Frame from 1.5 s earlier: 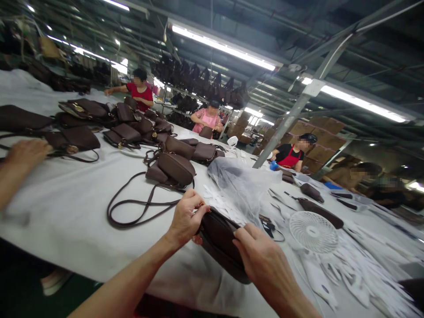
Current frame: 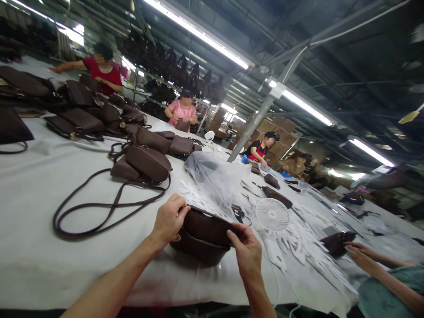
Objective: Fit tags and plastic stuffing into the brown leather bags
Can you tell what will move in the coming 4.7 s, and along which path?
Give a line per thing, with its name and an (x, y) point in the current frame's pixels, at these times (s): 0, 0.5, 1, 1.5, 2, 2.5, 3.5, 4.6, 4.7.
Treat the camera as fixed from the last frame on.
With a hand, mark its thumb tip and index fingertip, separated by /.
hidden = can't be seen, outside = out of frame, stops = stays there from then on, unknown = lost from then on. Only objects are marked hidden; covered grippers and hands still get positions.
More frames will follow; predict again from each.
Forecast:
brown leather bag: (202, 237) (202, 239) (198, 249) (201, 244) (210, 245) (211, 252) (213, 256) (221, 251) (219, 247)
black hang tag: hidden hidden (157, 250) (164, 249) (170, 248) (174, 251) (175, 250) hidden hidden
left hand: (187, 206)/(184, 213) (190, 210)/(189, 219) (196, 222)/(200, 222) (196, 230)/(199, 229) (206, 242)/(209, 233) (212, 241)/(214, 229) (213, 237)/(213, 233) (226, 267)/(227, 243) (222, 266)/(228, 245)
right hand: (228, 231)/(232, 225) (205, 227)/(210, 210) (204, 227)/(205, 228) (210, 229)/(207, 222) (220, 232)/(219, 233) (215, 239)/(216, 233) (214, 240)/(214, 233) (232, 250)/(236, 260) (233, 252)/(237, 262)

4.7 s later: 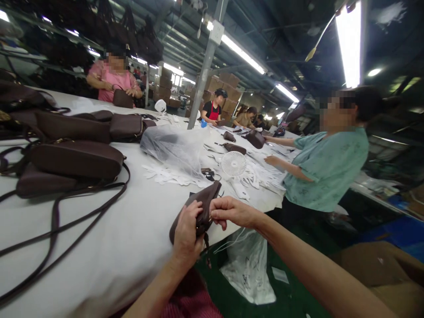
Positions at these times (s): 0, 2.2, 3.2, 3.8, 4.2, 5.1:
brown leather bag: (199, 213) hidden (251, 154) stops
brown leather bag: (78, 162) hidden (150, 176) (148, 191) (147, 203) (147, 203)
black hang tag: hidden (198, 201) (198, 201) (197, 199) (212, 181) (173, 200)

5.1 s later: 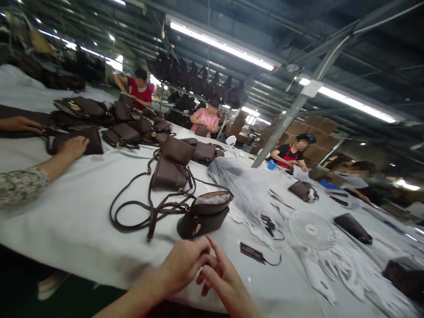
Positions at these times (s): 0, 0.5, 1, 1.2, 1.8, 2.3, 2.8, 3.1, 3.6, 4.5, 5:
brown leather bag: (205, 216) (207, 216) (205, 217) (204, 216) (204, 213) (203, 212) (203, 212) (203, 212) (199, 209) stops
black hang tag: (230, 224) (197, 221) (194, 224) (193, 223) (189, 221) (182, 223) (183, 222) (186, 222) (183, 221) (184, 224) (182, 225)
left hand: (206, 257)/(208, 260) (182, 219)/(186, 220) (184, 214)/(188, 215) (183, 213)/(188, 214) (182, 207)/(183, 212) (176, 211)/(176, 214) (174, 211)/(178, 211) (177, 216)/(179, 207) (178, 214)/(179, 218) (176, 209)/(180, 218) (177, 211)/(178, 215)
right hand: (204, 267)/(201, 243) (200, 212)/(201, 218) (195, 205)/(198, 210) (194, 204)/(196, 209) (192, 205)/(192, 208) (185, 206)/(182, 212) (184, 204)/(184, 210) (185, 203)/(183, 205) (185, 206)/(180, 208) (183, 208)/(182, 212) (181, 208)/(182, 214)

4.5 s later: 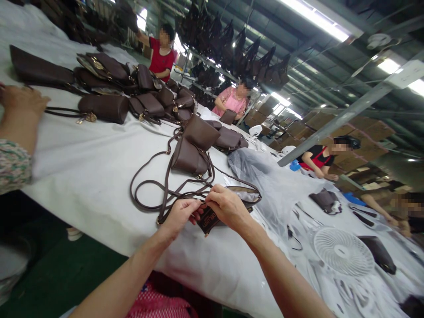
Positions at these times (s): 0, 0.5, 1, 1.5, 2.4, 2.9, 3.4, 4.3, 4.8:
black hang tag: (208, 220) (206, 219) (207, 221) (207, 221) (200, 220) (198, 232) (217, 183) (185, 217) (171, 232)
left hand: (202, 203)/(204, 211) (203, 204)/(202, 208) (206, 202)/(203, 203) (204, 199)/(204, 198) (196, 197)/(195, 198) (188, 198)/(185, 203) (191, 200)/(191, 194) (193, 196)/(191, 204) (159, 231)/(156, 239)
right hand: (208, 201)/(207, 206) (206, 201)/(206, 207) (208, 201)/(207, 206) (207, 199)/(207, 205) (209, 214)/(202, 213) (210, 217)/(210, 220) (213, 181)/(210, 177) (194, 201)/(188, 189) (230, 205)/(226, 197)

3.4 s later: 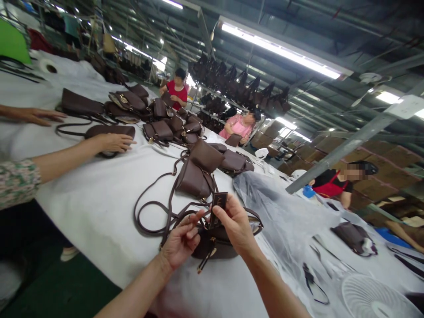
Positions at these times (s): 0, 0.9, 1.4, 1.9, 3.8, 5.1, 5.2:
brown leather bag: (224, 237) (228, 235) (233, 242) (239, 284) outside (260, 275) (243, 266)
black hang tag: (219, 209) (186, 244) (170, 262) (179, 288) hidden hidden hidden
left hand: (193, 225)/(193, 219) (194, 222)/(193, 230) (158, 259)/(154, 268) (190, 180)/(196, 179) (335, 156)/(344, 178) (248, 153)/(240, 160) (245, 154)/(237, 158)
right hand: (214, 207)/(212, 203) (195, 226)/(190, 213) (234, 235)/(229, 225) (223, 261)/(223, 248) unknown

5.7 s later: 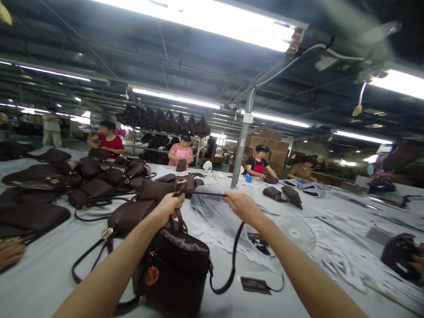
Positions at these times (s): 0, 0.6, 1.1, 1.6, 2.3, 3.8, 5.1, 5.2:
brown leather bag: (174, 274) (173, 274) (179, 274) (196, 272) (212, 269) (216, 272) (207, 305) (202, 309)
black hang tag: hidden hidden hidden hidden (177, 274) (186, 275) hidden hidden
left hand: (193, 196)/(185, 204) (171, 187)/(169, 197) (208, 222)/(200, 221) (210, 229)/(202, 226) (204, 227)/(198, 235) (204, 227)/(200, 235) (209, 230)/(210, 236) (206, 230)/(209, 235)
right hand: (222, 199)/(222, 201) (208, 218)/(207, 225) (202, 214)/(206, 211) (211, 206)/(206, 207) (247, 242)/(247, 247) (247, 256)/(242, 257) (216, 248)/(209, 245) (213, 247)/(205, 247)

